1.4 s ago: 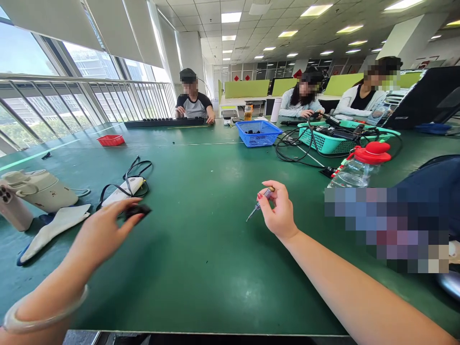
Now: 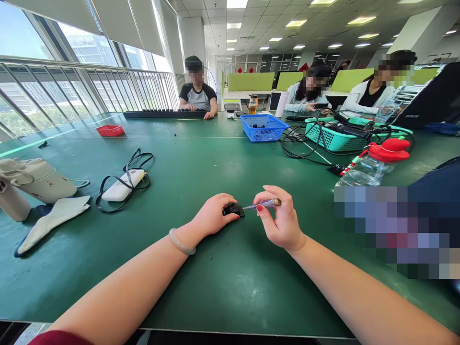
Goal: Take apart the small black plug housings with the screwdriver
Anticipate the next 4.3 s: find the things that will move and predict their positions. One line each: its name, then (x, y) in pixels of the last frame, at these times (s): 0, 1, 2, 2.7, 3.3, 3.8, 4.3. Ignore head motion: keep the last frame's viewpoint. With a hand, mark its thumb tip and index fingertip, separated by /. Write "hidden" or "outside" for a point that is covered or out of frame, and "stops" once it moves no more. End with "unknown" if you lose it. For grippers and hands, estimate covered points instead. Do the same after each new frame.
small screwdriver with clear purple handle: (263, 204) (261, 203) (266, 198) stops
right hand: (260, 207)/(264, 189) (258, 207)/(259, 194) (265, 199)/(267, 186) (268, 184)/(273, 178) (265, 185)/(272, 181) (268, 189)/(274, 181) (269, 187)/(275, 180)

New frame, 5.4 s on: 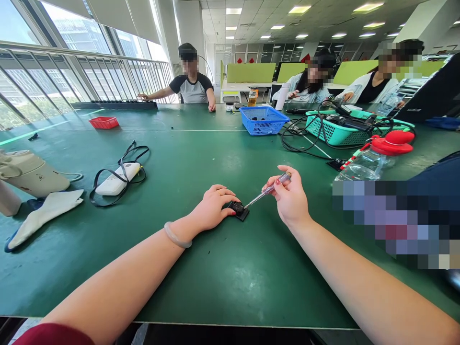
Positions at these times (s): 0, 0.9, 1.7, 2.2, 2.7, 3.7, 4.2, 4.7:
small screwdriver with clear purple handle: (270, 189) (269, 188) (266, 190) (266, 190) (263, 190) (265, 191) (266, 192) (260, 191)
right hand: (272, 179)/(278, 171) (268, 180)/(275, 170) (266, 178)/(273, 173) (267, 179)/(274, 173) (262, 180)/(268, 176) (266, 183)/(272, 176) (266, 182)/(272, 175) (262, 183)/(268, 177)

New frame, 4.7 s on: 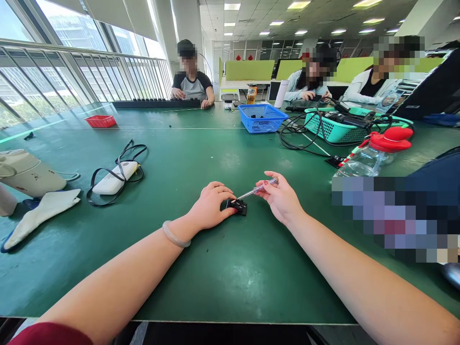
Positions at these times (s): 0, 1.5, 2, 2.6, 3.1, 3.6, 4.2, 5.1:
small screwdriver with clear purple handle: (258, 189) (257, 188) (249, 197) (245, 196) (255, 190) (253, 189) (269, 179) (267, 180)
left hand: (235, 210)/(237, 203) (232, 209)/(237, 198) (233, 208)/(234, 196) (235, 207)/(233, 198) (233, 209)/(235, 198) (235, 204)/(241, 195) (213, 195)/(224, 188) (248, 230)/(249, 212)
right hand: (260, 181)/(266, 174) (260, 186)/(258, 175) (253, 198)/(245, 187) (246, 201)/(237, 188) (258, 193)/(253, 177) (255, 190)/(250, 176) (271, 181)/(276, 165) (270, 179)/(273, 165)

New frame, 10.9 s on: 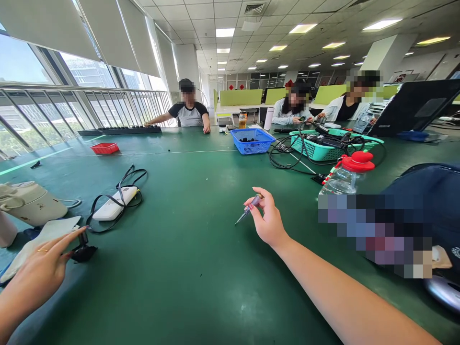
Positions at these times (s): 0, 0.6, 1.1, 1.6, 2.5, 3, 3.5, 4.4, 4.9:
small black plug housing: (83, 253) (84, 248) (84, 248) (81, 253) hidden hidden (97, 243) (233, 223) (231, 225)
left hand: (72, 251)/(86, 229) (83, 246)/(87, 230) (76, 254)/(89, 237) (84, 254)/(90, 239) unknown
right hand: (251, 205)/(252, 190) (251, 205)/(252, 191) (251, 205)/(251, 191) (251, 205)/(252, 191) (251, 206)/(251, 191) (251, 205)/(251, 192) (251, 207)/(250, 192) (248, 209)/(247, 191) (247, 211)/(243, 193)

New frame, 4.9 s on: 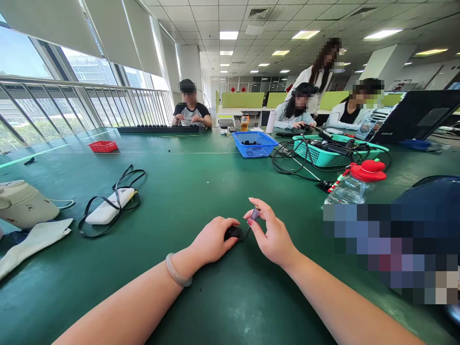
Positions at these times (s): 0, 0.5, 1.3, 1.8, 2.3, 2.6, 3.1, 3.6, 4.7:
small screwdriver with clear purple handle: (252, 219) (253, 221) (253, 222) (245, 230) (225, 271) (231, 265) (246, 225) (257, 215) (254, 217)
right hand: (252, 220)/(248, 201) (254, 223)/(256, 207) (255, 224)/(253, 207) (249, 232)/(239, 225) (227, 271)/(212, 286) (235, 266)/(219, 280) (248, 229)/(242, 216) (258, 217)/(263, 203) (254, 216)/(257, 202)

